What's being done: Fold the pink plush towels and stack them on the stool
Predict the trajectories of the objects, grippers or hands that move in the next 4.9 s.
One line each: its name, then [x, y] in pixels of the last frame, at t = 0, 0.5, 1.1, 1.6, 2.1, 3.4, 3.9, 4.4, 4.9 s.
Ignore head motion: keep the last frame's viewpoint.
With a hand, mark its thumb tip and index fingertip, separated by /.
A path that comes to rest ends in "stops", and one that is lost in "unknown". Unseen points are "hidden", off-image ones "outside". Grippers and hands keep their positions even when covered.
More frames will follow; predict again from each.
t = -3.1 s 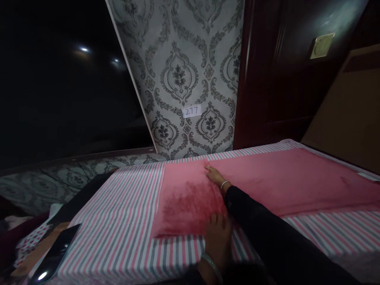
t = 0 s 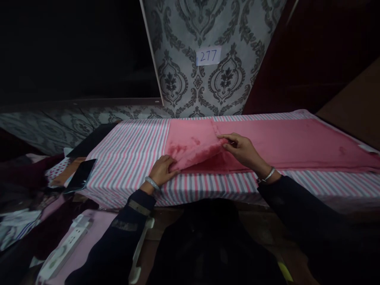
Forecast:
left hand: [179, 170]/[176, 163] [167, 161]/[169, 161] [172, 166]/[172, 166] [169, 169]/[171, 169] [198, 162]/[195, 150] [205, 133]/[208, 126] [182, 129]/[179, 125] [181, 126]/[178, 121] [207, 130]/[207, 125]
right hand: [223, 144]/[216, 138] [225, 155]/[219, 155] [225, 165]/[219, 163] [229, 167]/[222, 166] [203, 158]/[207, 146] [199, 126]/[198, 123] [199, 125]/[199, 122] [216, 118]/[212, 116] [213, 118]/[211, 114]

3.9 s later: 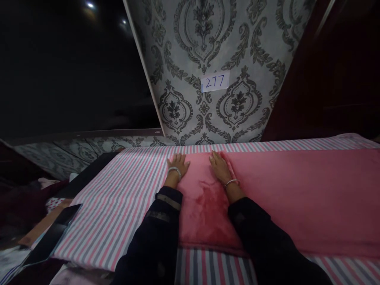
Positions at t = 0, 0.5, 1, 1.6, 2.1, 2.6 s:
left hand: [188, 162]/[185, 155] [187, 159]/[184, 152] [220, 165]/[220, 157] [192, 166]/[187, 156] [205, 187]/[200, 173] [179, 190]/[177, 176]
right hand: [210, 158]/[210, 152] [231, 150]/[225, 145] [228, 150]/[225, 144] [228, 148]/[225, 144] [227, 149]/[222, 146] [230, 145]/[225, 141]

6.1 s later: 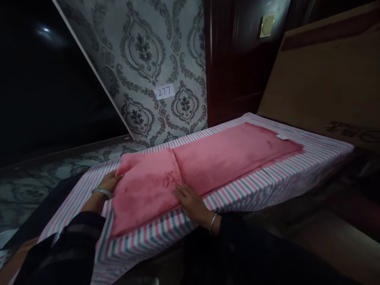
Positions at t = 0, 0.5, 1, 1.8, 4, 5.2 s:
pink plush towel: [205, 162] [206, 164] [207, 163] [194, 161] [192, 158] [185, 168]
left hand: [128, 175]/[128, 173] [129, 182]/[126, 186] [136, 184]/[128, 175] [182, 161]/[176, 156] unknown
right hand: [185, 203]/[171, 193] [186, 208]/[174, 193] [183, 207]/[172, 193] [268, 152]/[266, 142] [242, 161]/[232, 155] [218, 179]/[208, 173]

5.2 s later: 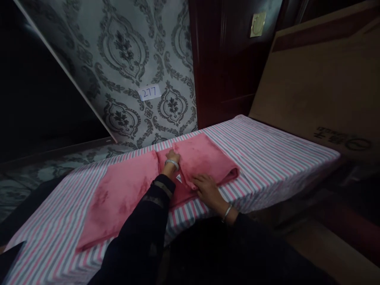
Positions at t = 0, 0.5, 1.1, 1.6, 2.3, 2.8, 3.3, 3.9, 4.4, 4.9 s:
pink plush towel: [166, 174] [167, 170] [167, 171] [169, 167] [172, 175] [172, 178] [171, 181] [168, 175] stops
left hand: [183, 154]/[179, 146] [197, 186]/[201, 168] [191, 177]/[195, 175] [199, 158]/[199, 152] [187, 151]/[183, 146] [183, 144]/[179, 142] [178, 146]/[175, 140] [197, 153]/[191, 147] [197, 153]/[191, 146] [191, 152]/[182, 148]
right hand: [198, 187]/[188, 181] [198, 176]/[193, 175] [224, 177]/[218, 176] [226, 178]/[224, 181] [223, 181]/[221, 183] [203, 184]/[207, 192] [202, 188]/[205, 197] [202, 178]/[199, 166] [196, 141]/[195, 135] [195, 146]/[195, 141]

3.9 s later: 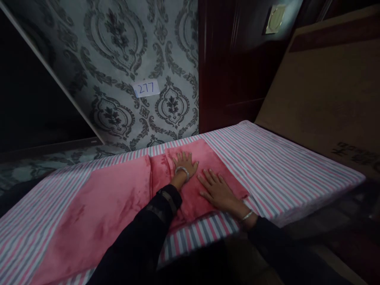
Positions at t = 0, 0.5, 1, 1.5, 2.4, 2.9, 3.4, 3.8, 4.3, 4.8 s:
left hand: [197, 163]/[189, 154] [196, 162]/[190, 154] [189, 161]/[180, 155] [202, 151]/[201, 144] [193, 159]/[184, 152] [208, 178]/[200, 165] [207, 184]/[197, 170] [225, 208]/[214, 186] [180, 207]/[181, 193] [187, 212]/[184, 198]
right hand: [201, 194]/[198, 178] [196, 148]/[195, 141] [195, 153]/[195, 147] [204, 141]/[202, 135] [211, 135]/[205, 134] [217, 156]/[208, 151] [221, 152]/[211, 151] [225, 173]/[215, 166] [211, 189]/[207, 181] [225, 207]/[218, 196]

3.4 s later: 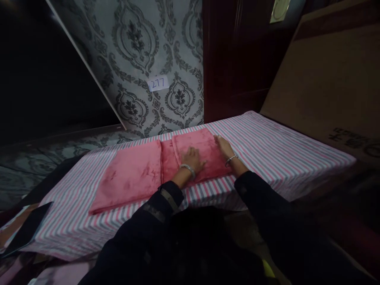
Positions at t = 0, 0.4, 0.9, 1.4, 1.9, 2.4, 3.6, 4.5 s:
left hand: [205, 160]/[198, 150] [218, 178]/[211, 163] [183, 175]/[184, 167] [187, 178]/[186, 169] [190, 171]/[195, 166] [186, 159]/[191, 152] [184, 177]/[187, 176] [181, 181]/[186, 180]
right hand: [218, 135]/[211, 135] [220, 151]/[213, 148] [207, 162]/[205, 158] [216, 175]/[213, 168] [217, 172]/[213, 165] [222, 165]/[218, 158] [230, 167]/[226, 167] [196, 168]/[192, 159]

